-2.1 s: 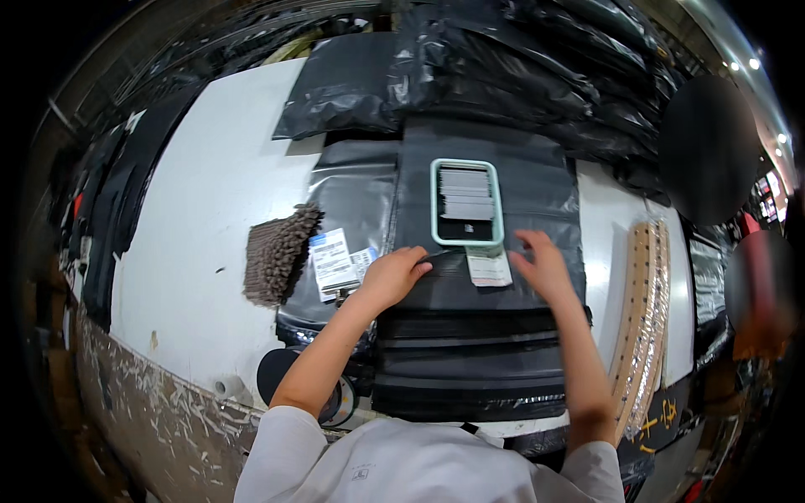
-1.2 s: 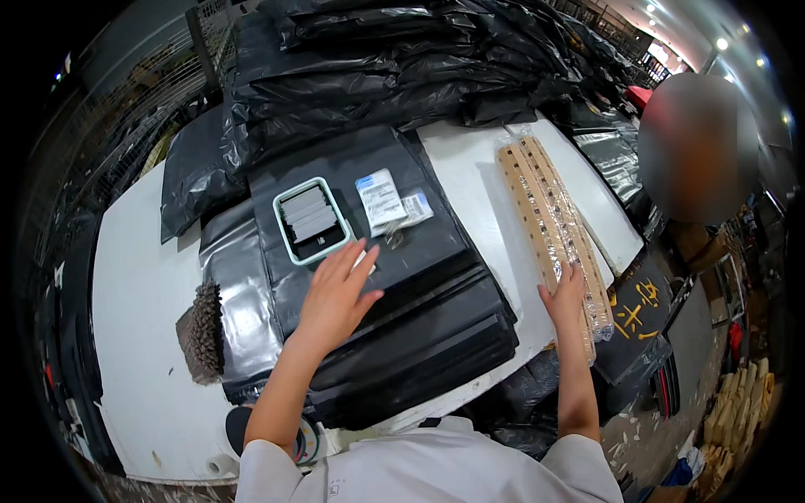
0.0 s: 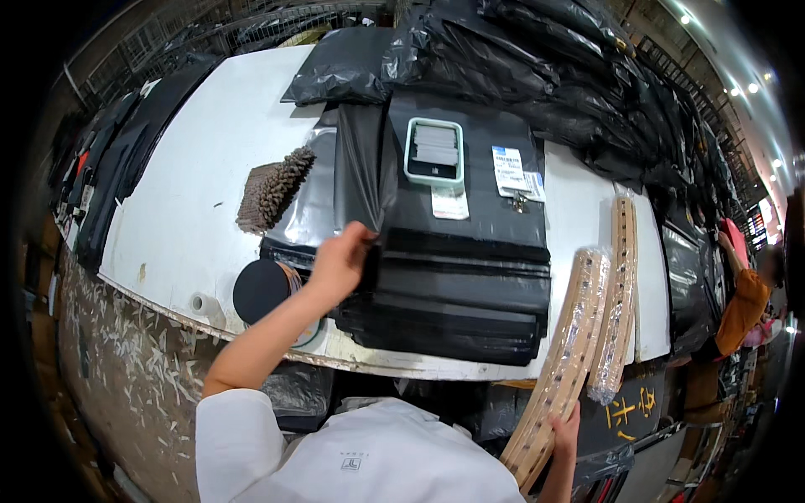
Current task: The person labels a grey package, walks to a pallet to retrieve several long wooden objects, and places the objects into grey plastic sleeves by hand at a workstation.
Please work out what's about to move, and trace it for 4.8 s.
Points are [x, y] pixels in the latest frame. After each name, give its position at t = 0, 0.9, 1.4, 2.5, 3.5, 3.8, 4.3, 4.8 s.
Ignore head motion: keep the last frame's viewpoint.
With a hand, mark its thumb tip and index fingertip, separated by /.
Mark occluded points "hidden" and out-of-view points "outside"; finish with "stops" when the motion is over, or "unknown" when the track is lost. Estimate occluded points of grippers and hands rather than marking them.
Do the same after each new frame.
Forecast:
plastic-wrapped bundle of long wooden strips: [563, 365] [456, 382] [441, 388] [452, 404] [576, 389] [534, 399] [510, 440] hidden
grey plastic sleeve: [362, 174] [372, 192] [363, 193] [358, 199] [613, 206] [577, 270] [553, 306] [563, 305]
left hand: [354, 255]/[365, 239] [367, 271]/[351, 251] [331, 272]/[328, 274] [386, 293]/[399, 285] [552, 325]/[554, 316] [511, 350]/[503, 350] [474, 394]/[479, 382] [477, 397]/[468, 396]
right hand: [550, 417]/[565, 395] [510, 439]/[487, 403] [492, 437]/[472, 398] [473, 443]/[471, 405] [578, 373]/[593, 355] [557, 375]/[560, 370] [527, 420]/[526, 417] [521, 426]/[528, 430]

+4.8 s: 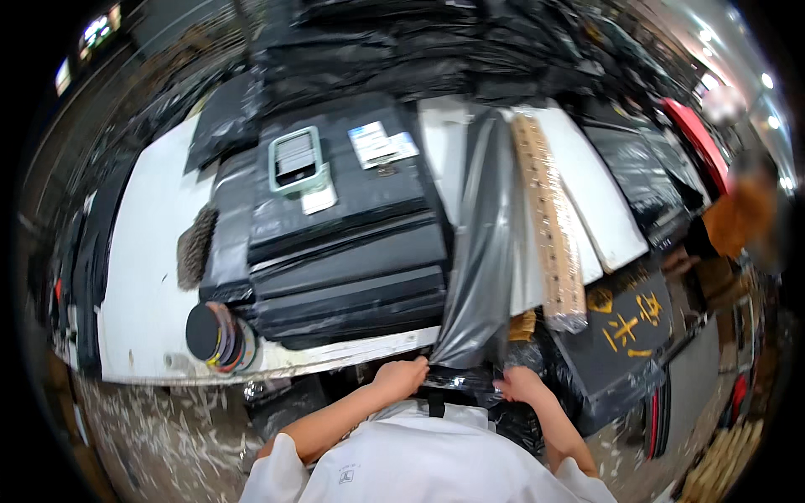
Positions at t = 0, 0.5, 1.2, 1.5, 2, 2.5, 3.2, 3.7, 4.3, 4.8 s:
grey plastic sleeve: [483, 245] [492, 222] [492, 222] [492, 222] [492, 222] [492, 222] [492, 222] [492, 222] [486, 242] [490, 234]
round white fruit-print coaster with black back: [203, 331] [203, 320] [238, 324] [286, 292] [271, 302] [277, 236] hidden hidden hidden hidden
round purple bear-print coaster: hidden hidden [199, 279] [213, 320] [188, 309] [272, 261] [329, 274] [361, 270] [470, 416] [474, 364]
small black card: hidden hidden hidden hidden hidden hidden [310, 176] [324, 192] [485, 406] [497, 359]
left hand: [424, 368]/[416, 369] [230, 325]/[218, 308] [213, 293]/[218, 284] [226, 334]/[210, 303] [180, 327]/[185, 320] [244, 263]/[246, 239] [299, 171]/[292, 168] [316, 203]/[315, 201] [468, 360]/[487, 355] [461, 348]/[480, 347]
right hand: [496, 385]/[507, 387] [363, 289]/[362, 268] [284, 302]/[290, 277] [304, 290]/[305, 289] [288, 307]/[277, 294] [305, 266]/[306, 257] [350, 270]/[368, 237] [368, 287]/[372, 272] [485, 410]/[490, 388] [490, 362]/[501, 350]

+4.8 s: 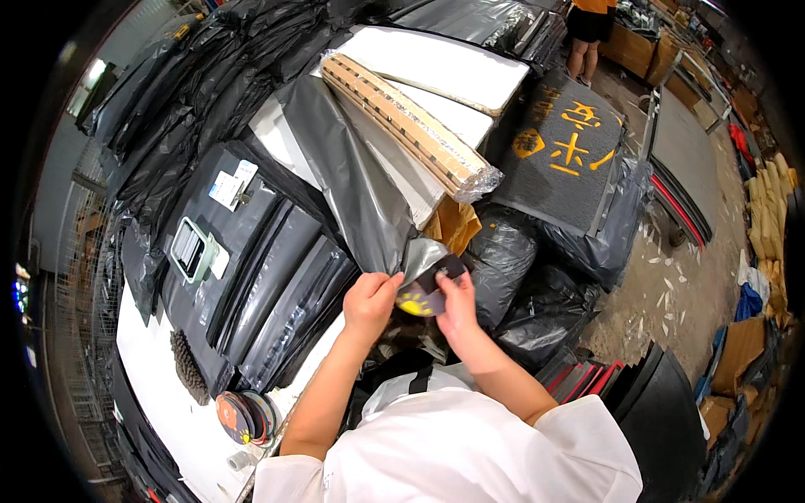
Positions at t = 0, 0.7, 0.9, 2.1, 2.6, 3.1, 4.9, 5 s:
grey plastic sleeve: [356, 176] [364, 167] [358, 171] [366, 175] [371, 176] [369, 180] [383, 193] [383, 193]
round purple bear-print coaster: [421, 292] [405, 262] [422, 281] hidden hidden hidden hidden hidden
left hand: [389, 289]/[400, 277] [437, 289]/[444, 280] [415, 280]/[415, 256] [420, 278]/[423, 273] [430, 278]/[434, 271] [430, 282]/[435, 274] [399, 303]/[409, 277] [404, 295]/[425, 274]
right hand: [434, 280]/[440, 261] [427, 254]/[419, 245] [429, 257]/[423, 246] [411, 230]/[406, 221] [402, 249]/[396, 229] [399, 234]/[396, 214] [513, 271]/[512, 235] [494, 257]/[494, 221]

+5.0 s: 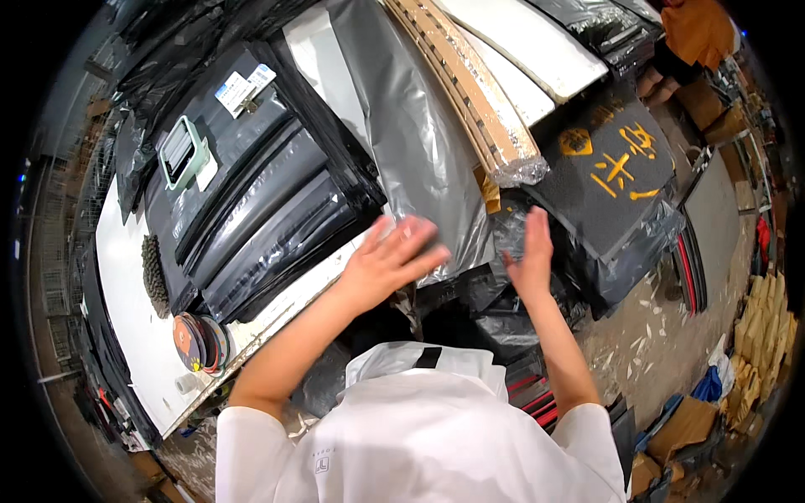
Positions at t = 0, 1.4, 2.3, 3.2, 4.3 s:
grey plastic sleeve: [418, 141] hidden hidden [276, 329] [204, 318]
grey plastic sleeve: hidden [131, 278] [123, 249] [125, 268] [103, 279]
left hand: [403, 264]/[434, 249] [607, 486]/[785, 277] [144, 263]/[150, 253] [202, 272]/[199, 268] [206, 306]/[163, 273]

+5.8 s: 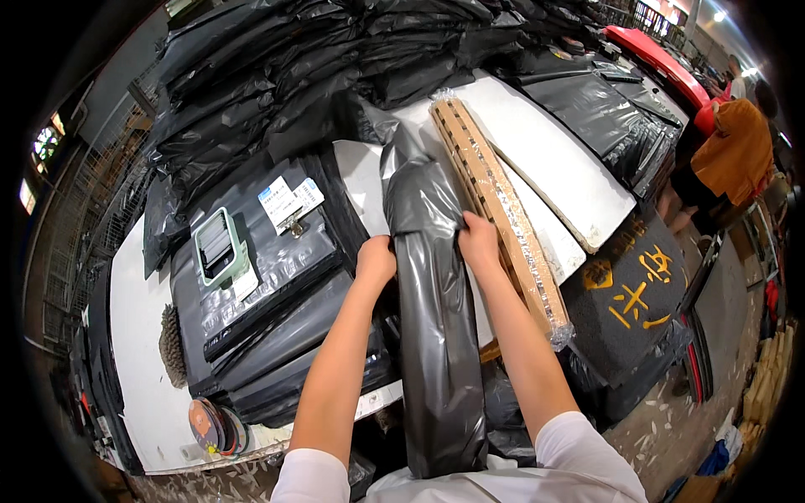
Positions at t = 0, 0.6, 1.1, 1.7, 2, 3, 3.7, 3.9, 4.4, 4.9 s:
grey plastic sleeve: [405, 163] [424, 272] [429, 301] [429, 301] [429, 301] [430, 265] [422, 277] [422, 265] stops
white shipping label: [244, 283] [244, 283] [244, 283] [244, 283] [244, 283] [244, 283] [244, 283] [244, 283] [250, 271] [391, 349]
left hand: [383, 254]/[386, 250] [396, 422]/[393, 419] [409, 442]/[411, 442] [389, 431]/[393, 415] [401, 412]/[426, 404] [399, 352]/[402, 364] [415, 411]/[413, 411] [310, 341]/[308, 340] [250, 286]/[247, 287] [329, 372]/[329, 360]
right hand: [463, 232]/[461, 221] [482, 401]/[488, 395] [448, 451]/[446, 445] [562, 441]/[573, 429] [512, 393]/[514, 386] [471, 352]/[471, 354] [540, 413]/[550, 409] [609, 417]/[599, 421] [572, 405]/[569, 403] [387, 373]/[385, 355]

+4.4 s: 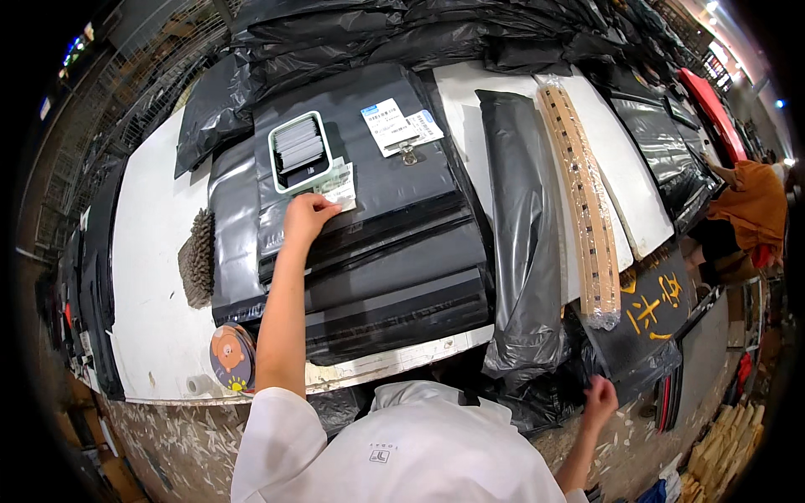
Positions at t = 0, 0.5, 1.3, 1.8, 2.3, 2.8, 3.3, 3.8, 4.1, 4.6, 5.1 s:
grey plastic sleeve: [526, 233] [526, 233] [526, 233] [526, 233] [526, 233] [526, 233] [526, 233] [551, 325] [501, 288] hidden hidden
white shipping label: [336, 189] [518, 296] [498, 353] [502, 408] [527, 353] [522, 280] [520, 295] [563, 443] hidden hidden hidden
left hand: [332, 205]/[327, 206] [462, 311]/[466, 299] [500, 351]/[499, 344] [508, 364]/[509, 363] [479, 349]/[483, 340] [448, 376]/[454, 371] [492, 379]/[475, 363] [527, 339]/[542, 345] [476, 395]/[494, 375] unknown
right hand: [599, 380]/[596, 378] [520, 318]/[516, 301] [523, 339]/[519, 333] [506, 379]/[503, 376] [545, 346]/[559, 338] [509, 309]/[523, 274] [538, 372]/[553, 350] [572, 478]/[573, 453] [557, 397]/[567, 358] unknown

